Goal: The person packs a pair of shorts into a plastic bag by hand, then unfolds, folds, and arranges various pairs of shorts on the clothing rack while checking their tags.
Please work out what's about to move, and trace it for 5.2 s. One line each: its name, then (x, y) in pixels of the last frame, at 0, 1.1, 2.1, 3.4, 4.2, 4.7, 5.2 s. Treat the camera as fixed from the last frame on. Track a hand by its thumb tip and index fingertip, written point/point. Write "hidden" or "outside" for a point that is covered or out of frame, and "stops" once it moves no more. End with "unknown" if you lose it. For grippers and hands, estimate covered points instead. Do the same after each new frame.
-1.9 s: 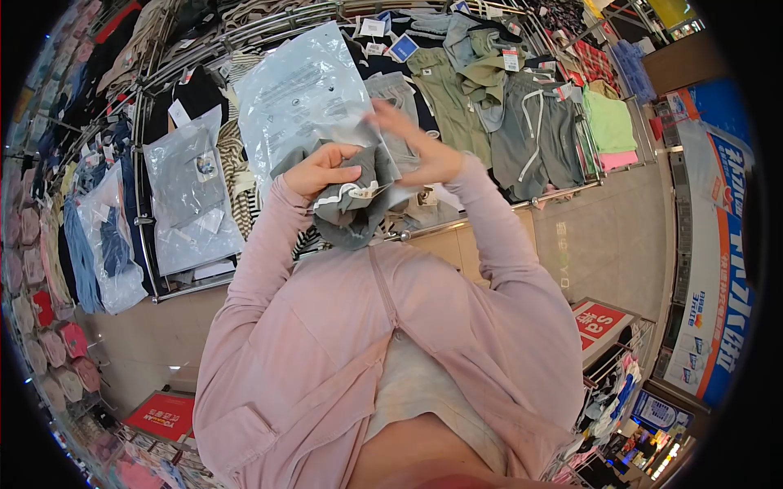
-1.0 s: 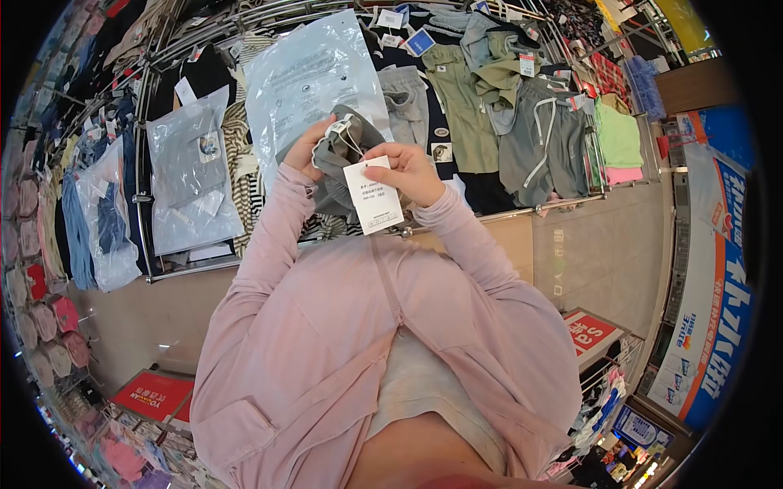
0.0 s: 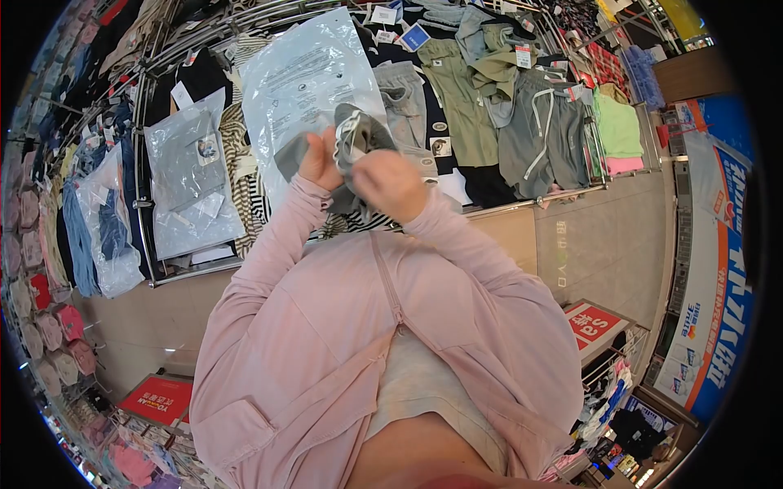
gray drawstring shorts: (349, 153) (328, 145) (385, 139) (366, 67) (339, 68) (357, 90) (354, 104)
left hand: (317, 126)/(351, 124) (295, 99)/(305, 78) (332, 128)/(334, 125) outside outside (217, 11)/outside (208, 75)/(184, 49)
right hand: (360, 172)/(367, 156) (381, 180)/(386, 158) (402, 102)/(433, 88) outside (473, 12)/outside (485, 14)/outside (476, 81)/(519, 44)

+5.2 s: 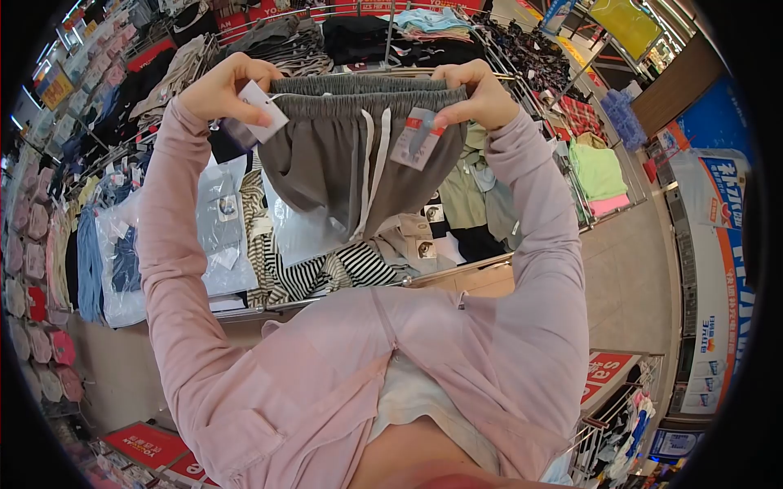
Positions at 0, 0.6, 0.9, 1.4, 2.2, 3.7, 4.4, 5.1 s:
gray drawstring shorts: (361, 149) (347, 129) (351, 175) (343, 141) (386, 147) (437, 98) (439, 106) (378, 103)
left hand: (268, 122)/(253, 101) (264, 113)/(269, 80) (164, 162)/(161, 133) (349, 59)/(356, 9) (321, 122)/(287, 87) (363, 143)/(404, 152) (299, 150)/(297, 138) (302, 145)/(303, 135)
right hand: (437, 131)/(464, 101) (448, 112)/(452, 94) (517, 190)/(518, 156) (353, 81)/(347, 62) (405, 39)/(414, 19) (486, 19)/(516, 15) (552, 41)/(563, 27) (456, 122)/(457, 98)

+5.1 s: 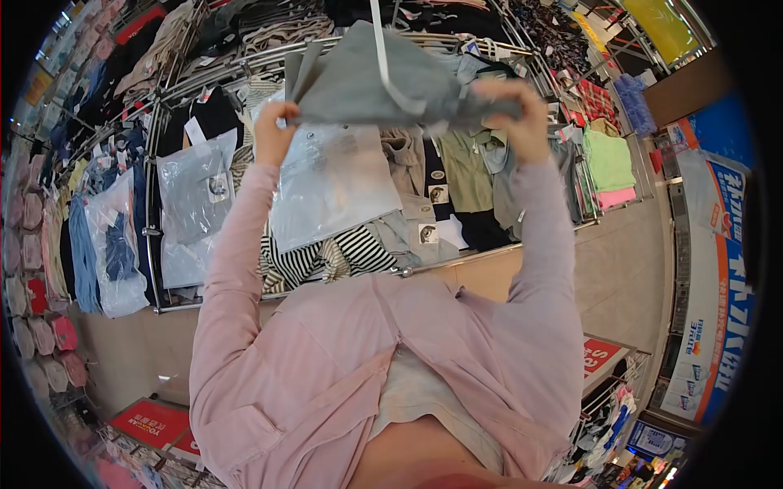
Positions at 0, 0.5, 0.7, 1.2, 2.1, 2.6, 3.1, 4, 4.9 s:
gray drawstring shorts: (385, 86) (337, 169) (334, 170) (331, 172) (337, 181) (351, 216) (350, 222) (372, 220) (456, 181)
translucent plastic zip bag: (333, 177) (333, 177) (333, 177) (333, 177) (333, 177) (333, 177) (333, 177) (333, 177) (317, 159)
left hand: (295, 128)/(296, 117) (306, 221)/(309, 208) (308, 229)/(311, 219) (331, 226)/(314, 184) (333, 236)/(332, 211) (323, 203)/(322, 199) (327, 208)/(307, 203) (343, 166)/(349, 167) (319, 239)/(319, 227)
right hand: (480, 119)/(485, 92) (376, 174)/(372, 153) (348, 143)/(341, 117) (368, 201)/(378, 166) (380, 225)/(373, 207) (366, 188)/(372, 184) (347, 205)/(349, 181) (378, 222)/(373, 209) (478, 189)/(480, 171)

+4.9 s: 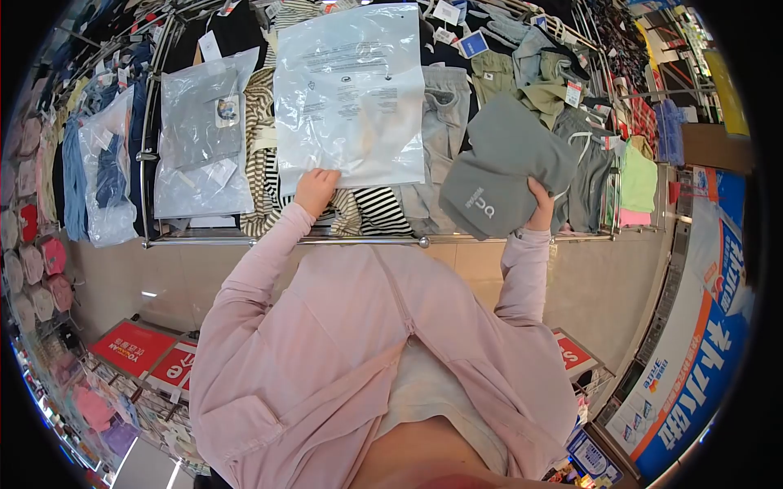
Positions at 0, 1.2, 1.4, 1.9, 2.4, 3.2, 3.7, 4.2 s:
gray drawstring shorts: (505, 165) (524, 179) (521, 183) (500, 187) (476, 180) (414, 197) (444, 110) (391, 118)
translucent plastic zip bag: (350, 98) (390, 28) (283, 19) (417, 98) (383, 50) (425, 83) (423, 101) (395, 116)
left hand: (335, 188)/(338, 175) (313, 63)/(312, 61) (262, 99)/(246, 102) (355, 142)/(329, 129) (326, 66)/(327, 46) (438, 149)/(462, 138) (429, 198)/(457, 176) (380, 241)/(396, 232)
right hand: (528, 183)/(532, 162) (542, 191)/(547, 169) (543, 195)/(548, 174) (524, 194)/(527, 177) (505, 186)/(505, 159) (428, 161)/(428, 147) (463, 118)/(456, 111) (404, 136)/(402, 133)

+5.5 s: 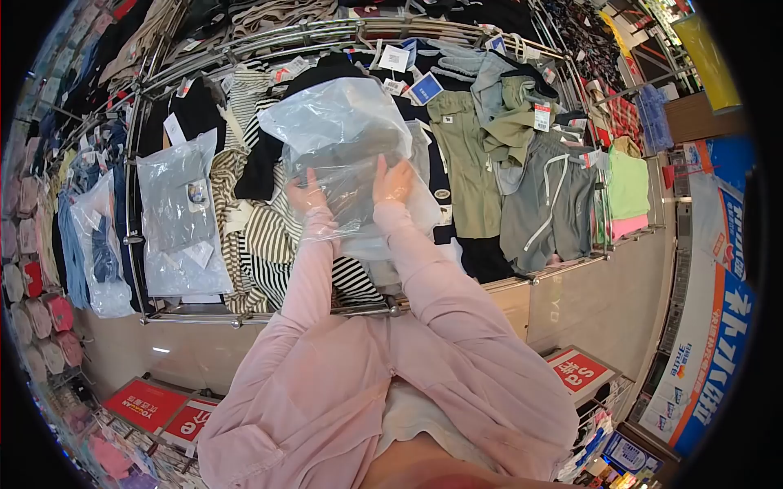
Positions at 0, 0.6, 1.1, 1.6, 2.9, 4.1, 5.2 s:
gray drawstring shorts: (346, 165) (344, 162) (332, 145) (326, 139) (331, 141) (326, 154) (335, 163)
translucent plastic zip bag: (350, 159) (343, 156) (332, 157) (327, 153) (335, 171) (327, 180) (335, 179)
left hand: (309, 169)/(296, 178) (293, 151)/(285, 149) (345, 243)/(327, 214) (295, 238)/(303, 221) (266, 252)/(260, 255) (263, 277)/(261, 264) (288, 181)/(268, 170)
right hand: (380, 160)/(399, 157) (325, 198)/(339, 149) (330, 185)/(317, 136) (359, 169)/(339, 144) (402, 248)/(403, 248) (354, 276)/(351, 271) (397, 88)/(406, 97)

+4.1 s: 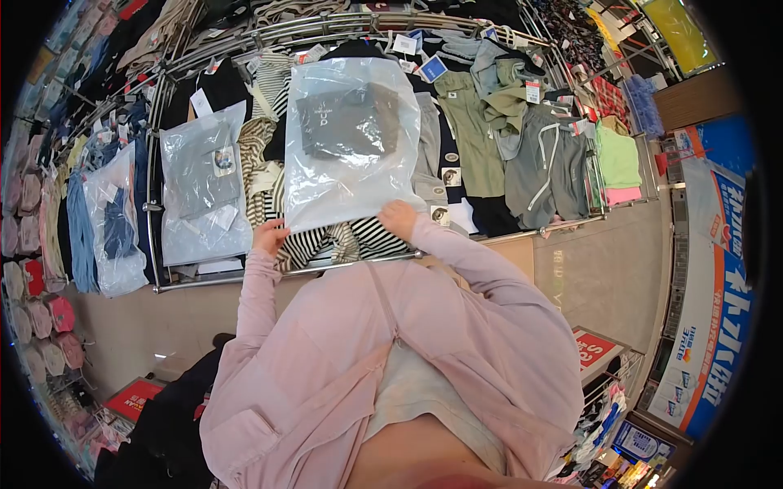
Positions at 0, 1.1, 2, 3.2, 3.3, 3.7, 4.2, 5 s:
gray drawstring shorts: (349, 122) (354, 133) (355, 132) (355, 132) (358, 134) (353, 136) (184, 176) (184, 168)
translucent plastic zip bag: (351, 143) (355, 147) (354, 147) (354, 147) (353, 147) (347, 145) (190, 182) (190, 175)
left hand: (290, 231)/(287, 222) (316, 142)/(295, 136) (293, 179)/(283, 182) (296, 163)/(271, 158) (313, 146)/(284, 143) (303, 143)/(291, 141) (173, 178)/(140, 168) (240, 142)/(219, 135)
right hand: (379, 223)/(377, 218) (409, 66)/(417, 75) (421, 149)/(428, 140) (409, 161)/(431, 154) (389, 150)/(417, 142) (355, 140)/(359, 131) (227, 180)/(250, 157) (452, 209)/(457, 207)

